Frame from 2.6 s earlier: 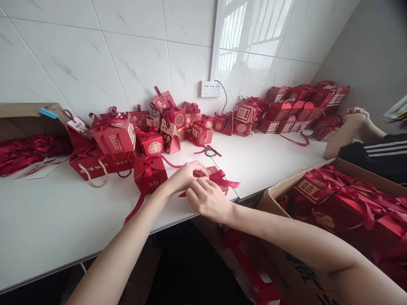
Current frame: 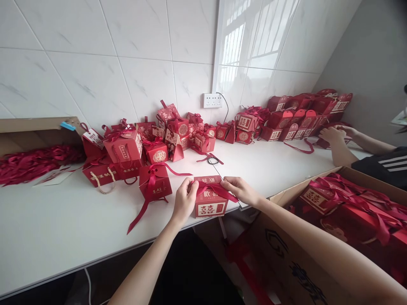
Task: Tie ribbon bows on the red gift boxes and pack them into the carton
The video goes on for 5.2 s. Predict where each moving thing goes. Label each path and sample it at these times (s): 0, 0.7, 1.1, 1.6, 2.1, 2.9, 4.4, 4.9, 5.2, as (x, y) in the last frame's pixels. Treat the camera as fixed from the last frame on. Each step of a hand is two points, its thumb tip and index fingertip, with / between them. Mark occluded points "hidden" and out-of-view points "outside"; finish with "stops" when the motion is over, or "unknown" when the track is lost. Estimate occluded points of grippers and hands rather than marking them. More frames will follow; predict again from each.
red gift box with ribbon: (211, 198) (211, 197) (214, 192) (216, 192) (212, 200) stops
left hand: (198, 181)/(194, 191) (195, 181)/(191, 190) (210, 182)/(209, 183) (209, 186)/(209, 189) (211, 188)/(211, 188) (211, 188)/(210, 188) (196, 182)/(193, 193) (200, 189)/(198, 196) (196, 191)/(192, 198)
right hand: (220, 181)/(229, 192) (225, 177)/(237, 187) (195, 205)/(193, 202) (194, 200)/(195, 206) (224, 181)/(235, 190) (228, 201)/(240, 203) (222, 186)/(232, 194) (219, 201)/(217, 174) (216, 205)/(214, 177)

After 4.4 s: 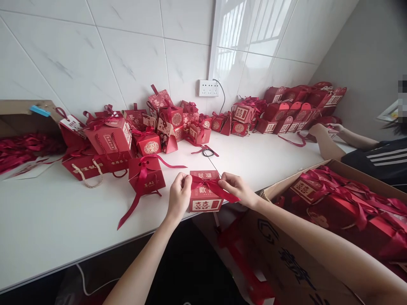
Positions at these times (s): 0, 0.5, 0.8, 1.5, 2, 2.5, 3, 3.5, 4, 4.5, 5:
left hand: (191, 175)/(187, 186) (194, 182)/(193, 190) (190, 185)/(186, 191) (197, 174)/(189, 179) (197, 171)/(194, 169) (195, 171)/(190, 183) (197, 174)/(190, 186) (195, 173)/(191, 182) (196, 175)/(191, 183) (199, 174)/(194, 180) (200, 177)/(194, 185)
right hand: (218, 179)/(227, 187) (215, 194)/(213, 166) (211, 198)/(209, 170) (213, 175)/(223, 182) (213, 171)/(223, 181) (216, 180)/(223, 192) (222, 182)/(222, 185) (217, 179)/(224, 191) (218, 186)/(233, 200) (218, 170)/(229, 188) (224, 186)/(233, 200)

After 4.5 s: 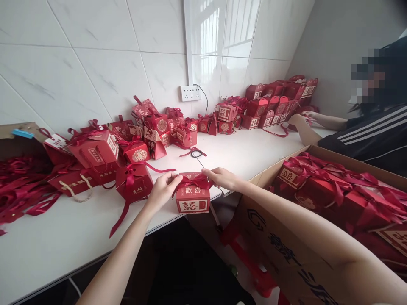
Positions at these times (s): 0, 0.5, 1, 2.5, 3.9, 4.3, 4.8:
red gift box with ribbon: (192, 194) (197, 195) (194, 195) (298, 192) outside outside outside
left hand: (183, 175)/(179, 182) (185, 178)/(181, 187) (186, 173)/(184, 177) (255, 164)/(248, 172) (290, 215)/(281, 218) stops
right hand: (201, 169)/(213, 184) (206, 183)/(216, 195) (202, 204)/(200, 169) (301, 214)/(323, 169) outside outside outside

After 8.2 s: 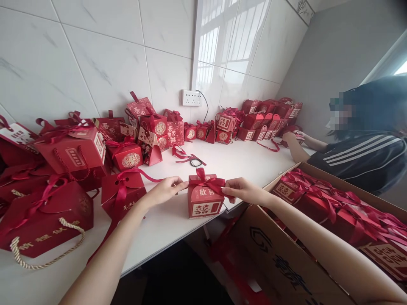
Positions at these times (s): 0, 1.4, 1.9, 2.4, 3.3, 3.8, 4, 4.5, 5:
red gift box with ribbon: (205, 197) (212, 204) (209, 202) (209, 196) (208, 196) (208, 197) (208, 196) (211, 199) (214, 202)
left hand: (191, 182)/(182, 191) (161, 122)/(153, 143) (201, 187)/(190, 193) (200, 201)/(185, 201) (191, 187)/(181, 195) (192, 192)/(179, 198) (191, 192)/(178, 197) (195, 186)/(186, 193) (191, 183)/(199, 183)
right hand: (220, 189)/(228, 197) (264, 122)/(272, 147) (213, 186)/(222, 191) (218, 181)/(225, 190) (218, 185)/(225, 195) (221, 187)/(227, 195) (222, 187)/(228, 195) (215, 177)/(211, 186) (210, 182)/(208, 183)

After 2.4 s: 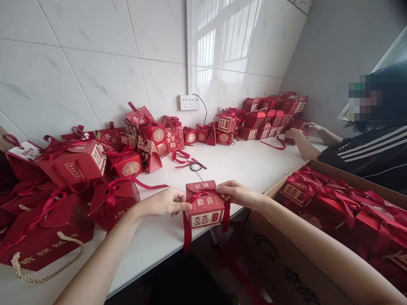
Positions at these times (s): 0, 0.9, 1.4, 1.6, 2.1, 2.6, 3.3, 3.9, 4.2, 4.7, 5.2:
red gift box with ribbon: (204, 205) (202, 204) (203, 205) (203, 205) (204, 208) (207, 211) (208, 210) (207, 210) (208, 211) stops
left hand: (195, 210)/(181, 209) (185, 196)/(176, 204) (186, 201)/(175, 206) (186, 201)/(174, 206) (189, 195)/(181, 202) (184, 192)/(193, 191) (209, 179)/(209, 179) (200, 186)/(200, 186) (207, 194)/(203, 192) (205, 184)/(204, 195) (203, 184)/(205, 186)
right hand: (214, 188)/(223, 197) (214, 193)/(223, 202) (218, 194)/(225, 202) (219, 194)/(226, 201) (208, 184)/(206, 193) (206, 190)/(203, 190) (205, 191)/(202, 194) (203, 189)/(212, 186) (206, 188)/(212, 187) (208, 188)/(209, 189) (206, 196)/(208, 194)

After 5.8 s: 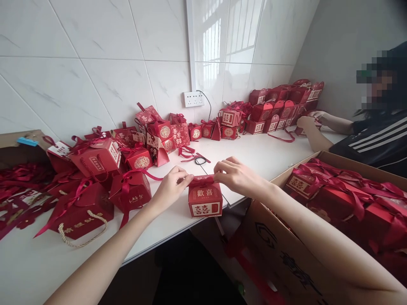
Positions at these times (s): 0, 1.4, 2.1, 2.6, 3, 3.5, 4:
left hand: (194, 175)/(188, 187) (197, 183)/(190, 193) (191, 183)/(185, 194) (193, 184)/(185, 194) (194, 185)/(187, 194) (191, 189)/(199, 187) (203, 183)/(204, 187)
right hand: (218, 174)/(217, 180) (210, 185)/(214, 184) (216, 185)/(218, 184) (212, 187)/(224, 191) (211, 171)/(220, 174) (198, 179)/(199, 183) (213, 175)/(220, 183)

